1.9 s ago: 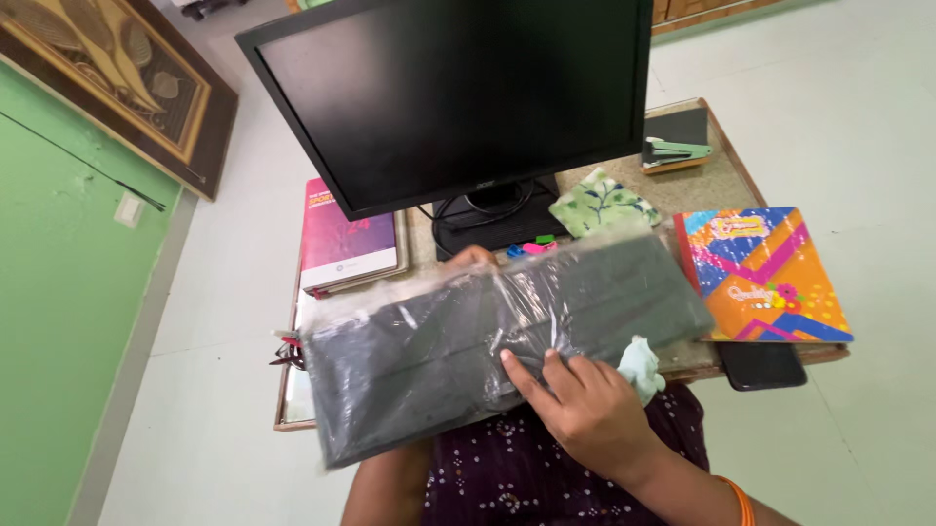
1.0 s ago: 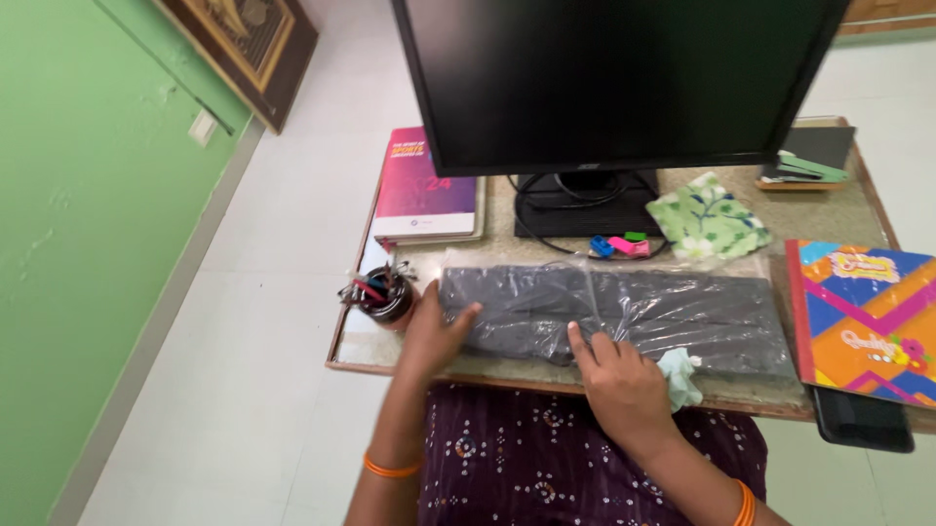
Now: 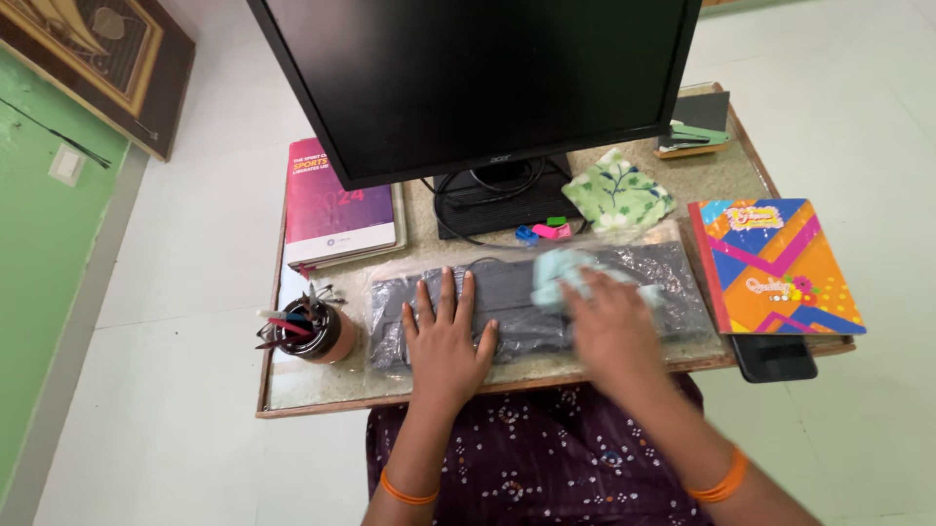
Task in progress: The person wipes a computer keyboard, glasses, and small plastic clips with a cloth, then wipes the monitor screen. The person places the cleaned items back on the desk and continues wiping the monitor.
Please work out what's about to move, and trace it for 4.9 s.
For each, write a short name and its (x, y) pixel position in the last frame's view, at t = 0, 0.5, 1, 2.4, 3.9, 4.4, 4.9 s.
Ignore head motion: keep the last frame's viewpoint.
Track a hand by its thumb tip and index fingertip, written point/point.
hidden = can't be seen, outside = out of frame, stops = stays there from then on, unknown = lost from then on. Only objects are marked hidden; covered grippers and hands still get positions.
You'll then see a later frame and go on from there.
black keyboard in clear plastic wrap: (534, 307) (534, 307) (534, 307) (557, 309) (510, 298) (586, 338) (539, 290)
light blue cloth: (578, 281) (474, 282) (575, 194) (668, 184) stops
left hand: (491, 322)/(466, 273) (395, 349)/(367, 319) (403, 345)/(375, 311) (496, 271)/(476, 265) (479, 297)/(456, 317) (545, 248)/(525, 261) (542, 218)/(527, 218)
right hand: (576, 319)/(566, 280) (502, 317)/(490, 284) (587, 219)/(565, 195) (690, 239)/(690, 206) (529, 495)/(521, 478) (711, 406)/(741, 362) (674, 307)/(685, 278)

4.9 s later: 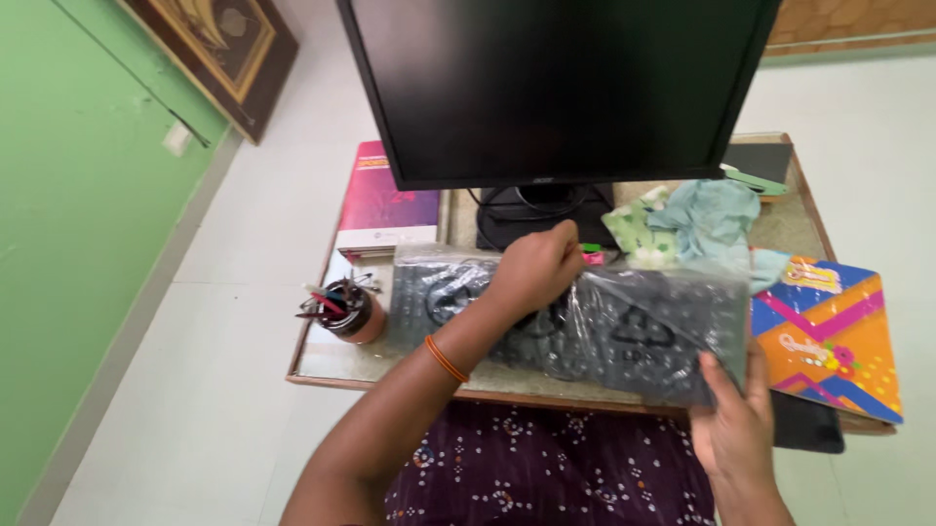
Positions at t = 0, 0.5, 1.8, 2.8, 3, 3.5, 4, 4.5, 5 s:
black keyboard in clear plastic wrap: (567, 321) (545, 330) (548, 326) (561, 339) stops
light blue cloth: (712, 224) (712, 224) (712, 224) (719, 218) (725, 224) (596, 299) (512, 292) (569, 291) (565, 287)
thin-framed eyeglasses: (366, 283) (366, 283) (366, 283) (366, 283) (366, 283) (366, 283) (366, 283) (366, 283) (334, 304)
left hand: (579, 250)/(565, 248) (576, 262)/(559, 260) (464, 305)/(443, 276) (609, 344)/(602, 291) (602, 340)/(595, 286) (547, 336)/(536, 291) (436, 318)/(423, 287) (450, 330)/(432, 296) (296, 332)/(280, 317)
right hand: (706, 360)/(723, 332) (678, 356)/(721, 316) (631, 317)/(649, 286) (733, 255)/(730, 209) (740, 245)/(739, 217) (578, 343)/(579, 300) (520, 323)/(517, 290) (571, 304)/(559, 285) (585, 250)/(570, 248)

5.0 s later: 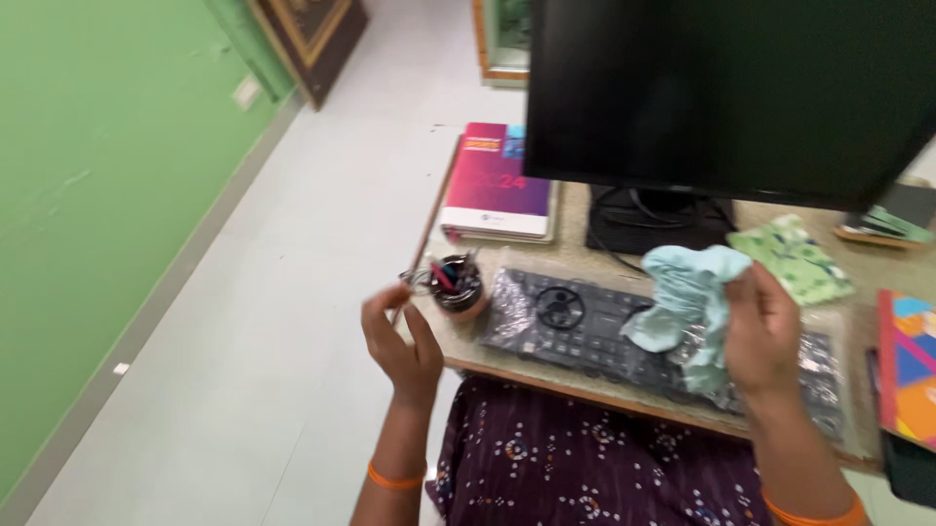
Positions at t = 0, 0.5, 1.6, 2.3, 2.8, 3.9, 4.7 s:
light blue cloth: (690, 304) (604, 311) (755, 321) (762, 307) (759, 285) (730, 310) (717, 318)
thin-framed eyeglasses: (415, 281) (424, 280) (535, 327) (586, 339) (622, 299) (674, 336) (602, 314)
left hand: (418, 303)/(408, 286) (431, 305)/(434, 279) (664, 285)/(673, 298) (650, 295)/(658, 292) (673, 277)/(682, 261) (709, 289)/(720, 267) (659, 264)/(666, 249)
right hand: (738, 270)/(714, 265) (630, 319)/(622, 300) (759, 302)/(749, 288) (798, 294)/(801, 281) (809, 308)/(793, 279) (767, 300)/(765, 282) (724, 309)/(718, 285)

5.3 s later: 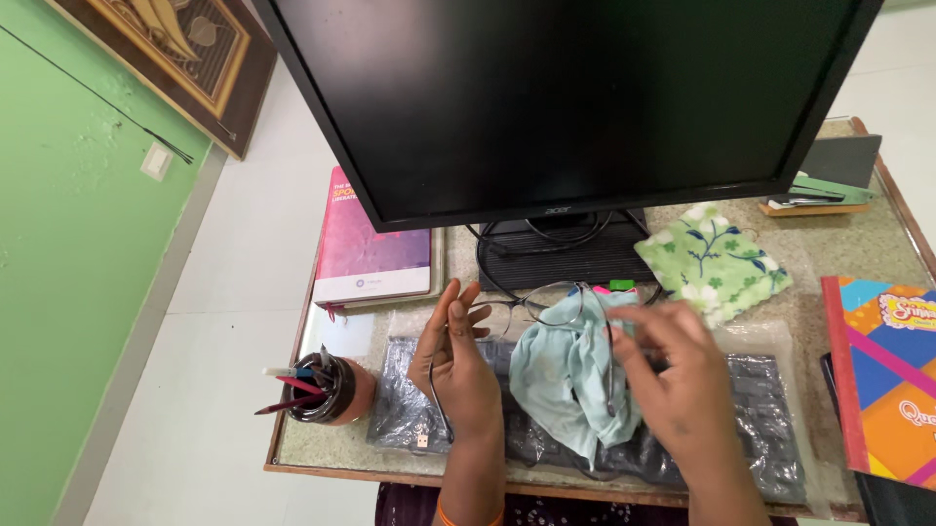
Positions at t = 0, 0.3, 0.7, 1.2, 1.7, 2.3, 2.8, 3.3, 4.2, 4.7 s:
light blue cloth: (573, 373) (570, 372) (595, 361) (577, 346) (607, 354) (602, 352) (601, 360) (606, 354) (605, 357) (604, 343)
thin-framed eyeglasses: (522, 307) (522, 306) (522, 303) (569, 320) (589, 341) (583, 328) (595, 339) (578, 334) (668, 330) (672, 312)
left hand: (457, 307)/(453, 282) (459, 307)/(455, 282) (460, 306)/(453, 282) (510, 316)/(508, 297) (553, 332)/(551, 313) (549, 341)/(541, 317) (553, 340)/(550, 328) (526, 332)/(517, 323) (605, 359)/(589, 346) (608, 359)/(594, 351)
right hand: (609, 337)/(616, 305) (596, 352)/(583, 332) (667, 321)/(643, 310) (610, 335)/(614, 298) (644, 331)/(631, 324) (631, 343)/(629, 313) (636, 349)/(637, 312) (642, 347)/(639, 303) (606, 368)/(608, 344) (628, 350)/(630, 327)

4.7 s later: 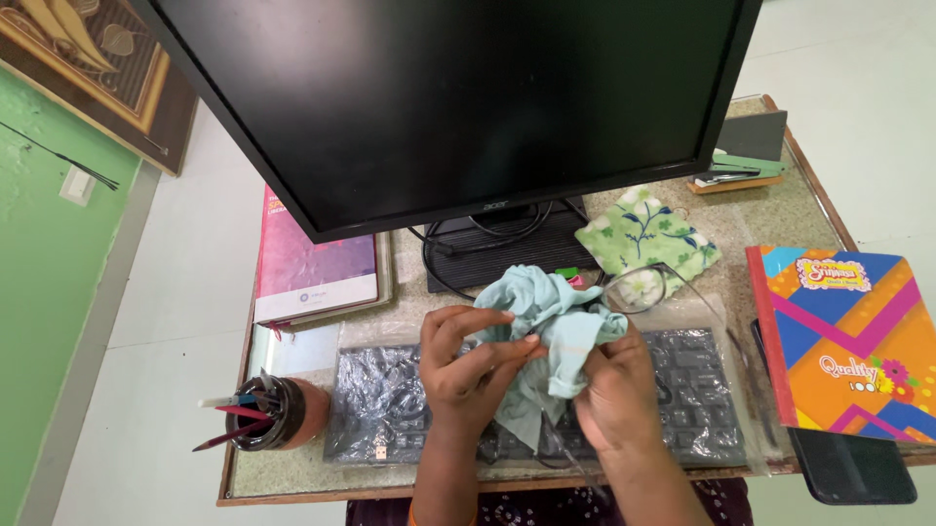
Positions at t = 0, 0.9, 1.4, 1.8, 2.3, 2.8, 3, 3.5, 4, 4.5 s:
light blue cloth: (544, 333) (543, 367) (556, 331) (569, 352) (549, 346) (558, 338) (564, 350) (548, 351) (530, 346) (555, 340)
thin-framed eyeglasses: (603, 297) (587, 297) (551, 309) (556, 320) (531, 315) (544, 321) (557, 321) (538, 318) (563, 300) (602, 303)
left hand: (545, 350)/(530, 344) (514, 334)/(504, 334) (484, 319)/(475, 323) (501, 325)/(488, 330) (468, 316)/(461, 317) (492, 323)/(480, 327) (497, 323)/(485, 327) (476, 316)/(465, 323) (490, 320)/(482, 322) (548, 349)/(531, 346)
right hand: (567, 337)/(567, 315) (549, 363)/(536, 349) (590, 333)/(584, 300) (596, 320)/(589, 306) (589, 339)/(580, 303) (582, 330)/(579, 299) (599, 322)/(585, 309) (585, 340)/(576, 312) (543, 357)/(537, 324) (567, 338)/(562, 319)

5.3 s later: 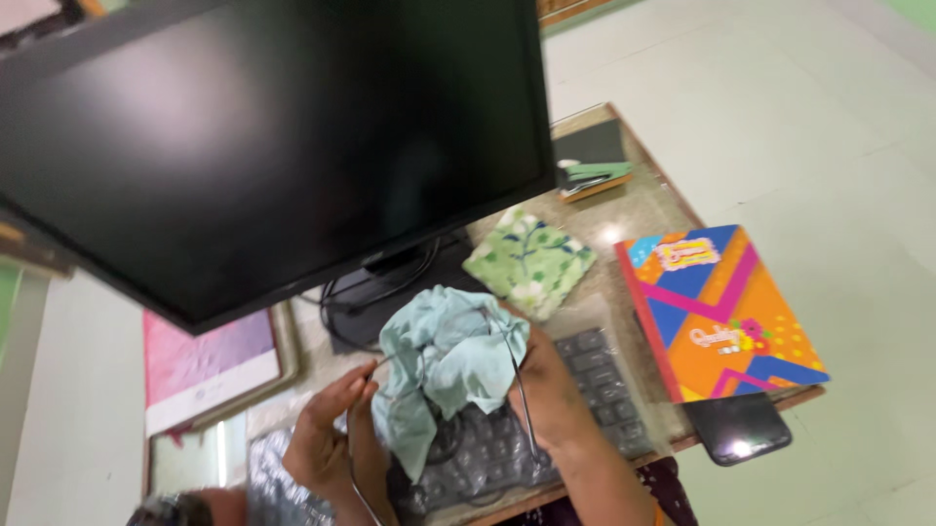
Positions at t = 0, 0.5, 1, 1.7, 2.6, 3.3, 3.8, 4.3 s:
light blue cloth: (443, 358) (474, 367) (453, 365) (432, 388) (439, 449) stops
thin-framed eyeglasses: (431, 348) (449, 348) (451, 350) (411, 355) (417, 366) (462, 378) (452, 369) (434, 363)
left hand: (370, 382)/(359, 387) (386, 382)/(376, 383) (394, 379)/(381, 387) (348, 383)/(340, 393) (346, 383)/(341, 389) (409, 397)/(417, 365) (395, 384)/(400, 372) (381, 381)/(395, 370)
right hand: (471, 358)/(459, 322) (497, 342)/(480, 336) (475, 360)/(470, 321) (476, 367)/(465, 342) (490, 415)/(473, 308) (508, 336)/(506, 304) (522, 362)/(473, 332) (443, 393)/(440, 322)

